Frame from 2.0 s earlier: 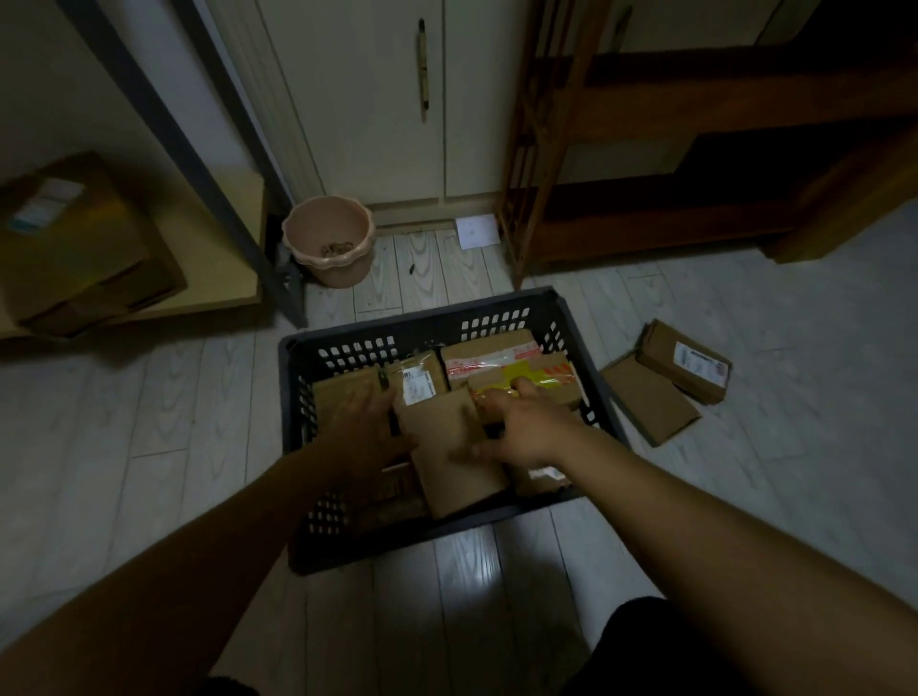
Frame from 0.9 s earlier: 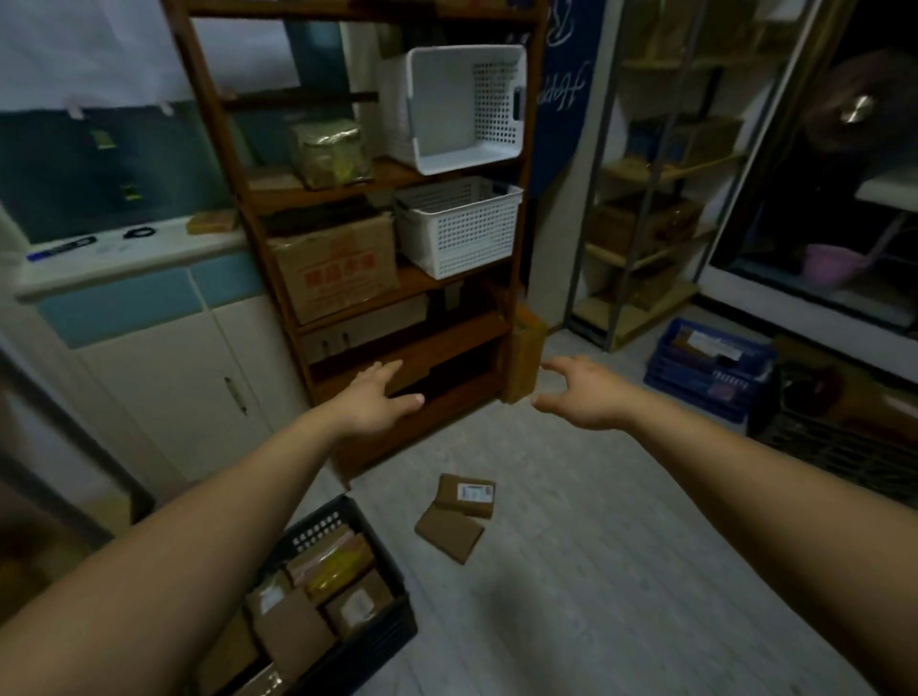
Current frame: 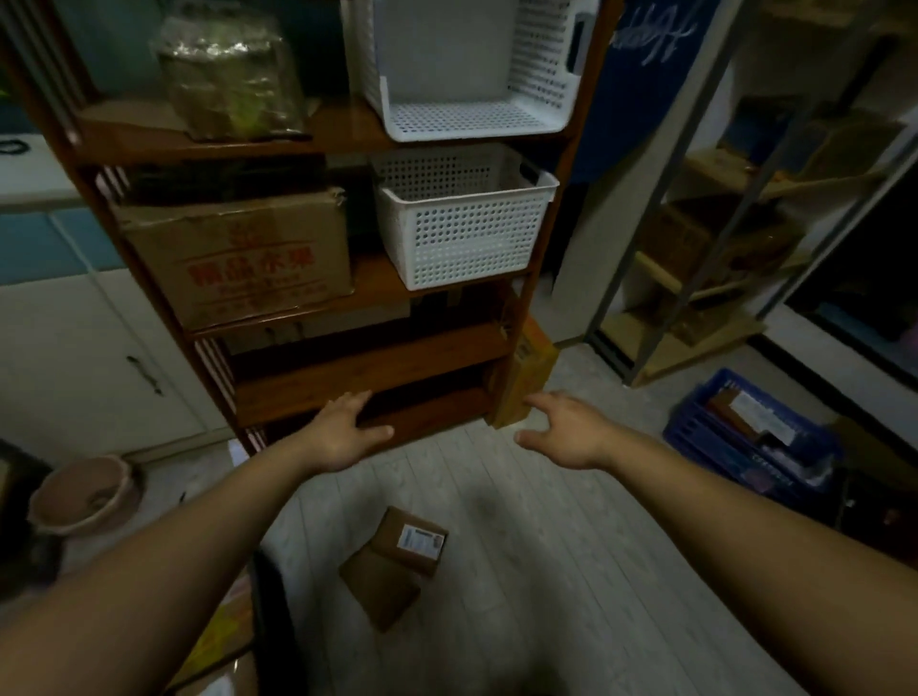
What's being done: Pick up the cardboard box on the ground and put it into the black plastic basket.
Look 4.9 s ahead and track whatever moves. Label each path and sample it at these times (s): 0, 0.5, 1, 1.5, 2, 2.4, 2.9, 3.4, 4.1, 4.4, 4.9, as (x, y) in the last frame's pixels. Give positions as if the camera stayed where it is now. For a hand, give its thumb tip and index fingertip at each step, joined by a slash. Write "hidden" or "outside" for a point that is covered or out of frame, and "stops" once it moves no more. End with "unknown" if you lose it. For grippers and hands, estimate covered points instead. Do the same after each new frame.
flat cardboard box with white shipping label: (410, 541) (410, 541) (410, 541) (412, 531) (392, 449) (378, 395) (376, 407) (45, 538) outside outside outside
left hand: (392, 424)/(367, 385) (393, 464)/(356, 448) (394, 526)/(366, 511) (390, 541)/(378, 538) (352, 474)/(338, 452) (315, 425)/(302, 388) (294, 476)/(260, 419) outside outside outside outside
right hand: (508, 431)/(520, 394) (460, 439)/(458, 418) (432, 535)/(437, 505) (432, 531)/(435, 508) (422, 448)/(421, 418) (423, 398)/(431, 353) (443, 409)/(448, 344) (160, 534)/(190, 423) outside outside (18, 670)/(32, 639)

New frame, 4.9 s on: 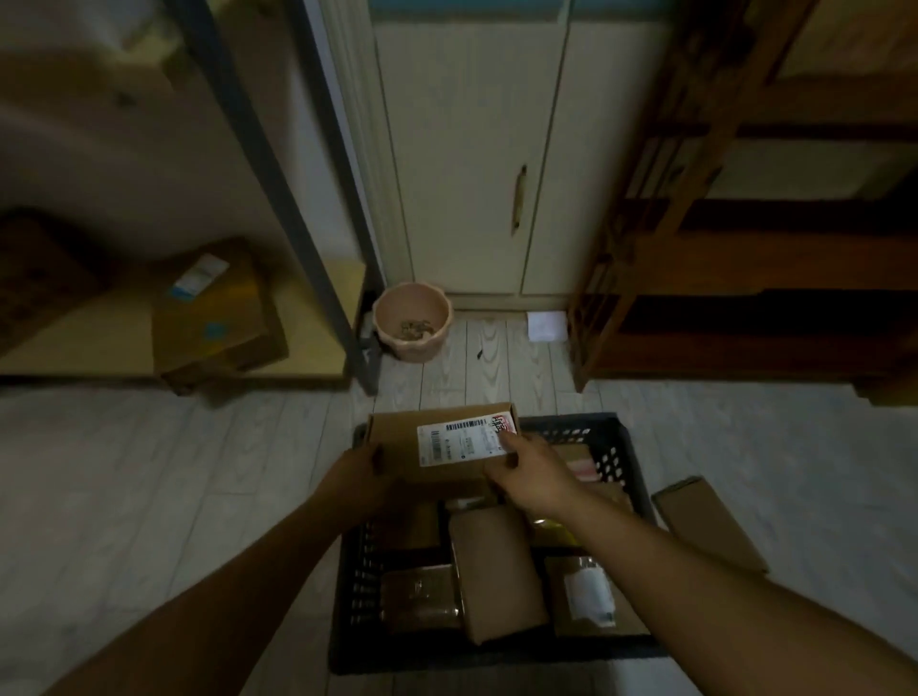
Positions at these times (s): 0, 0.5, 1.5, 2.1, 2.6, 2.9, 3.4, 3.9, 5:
flat cardboard box with white shipping label: (442, 448) (434, 471) (436, 482) stops
plain flat cardboard box: (710, 528) (710, 528) (710, 528) (710, 528) (710, 528) (710, 528) (710, 528) (710, 528) outside
left hand: (401, 468)/(395, 461) (423, 504)/(414, 458) (427, 463)/(402, 414) unknown
right hand: (487, 462)/(485, 434) (458, 488)/(456, 446) (612, 453)/(608, 442) unknown

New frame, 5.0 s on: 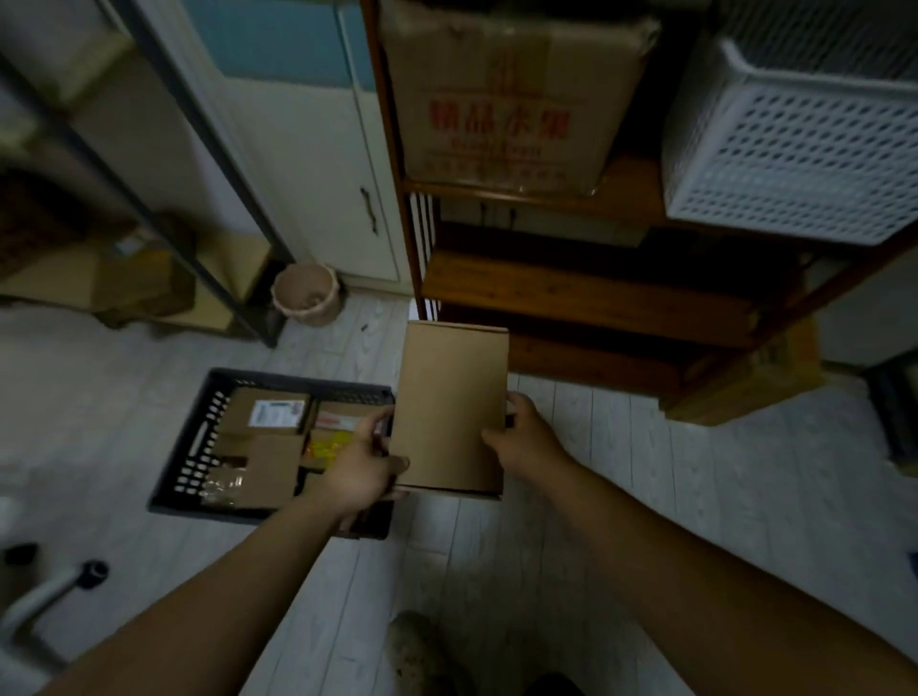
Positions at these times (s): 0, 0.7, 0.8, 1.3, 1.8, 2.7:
plain flat cardboard box: (450, 409) (255, 376) (183, 371) (103, 343) (127, 345) (263, 401)
left hand: (404, 458)/(400, 408) (99, 456)/(90, 383) (3, 444)/outside outside (18, 347)/(47, 329) (228, 418)/(240, 395)
right hand: (484, 425)/(498, 389) (323, 383)/(361, 356) (240, 387)/(287, 343) (112, 372)/(168, 333) (125, 370)/(191, 338) (267, 418)/(285, 396)

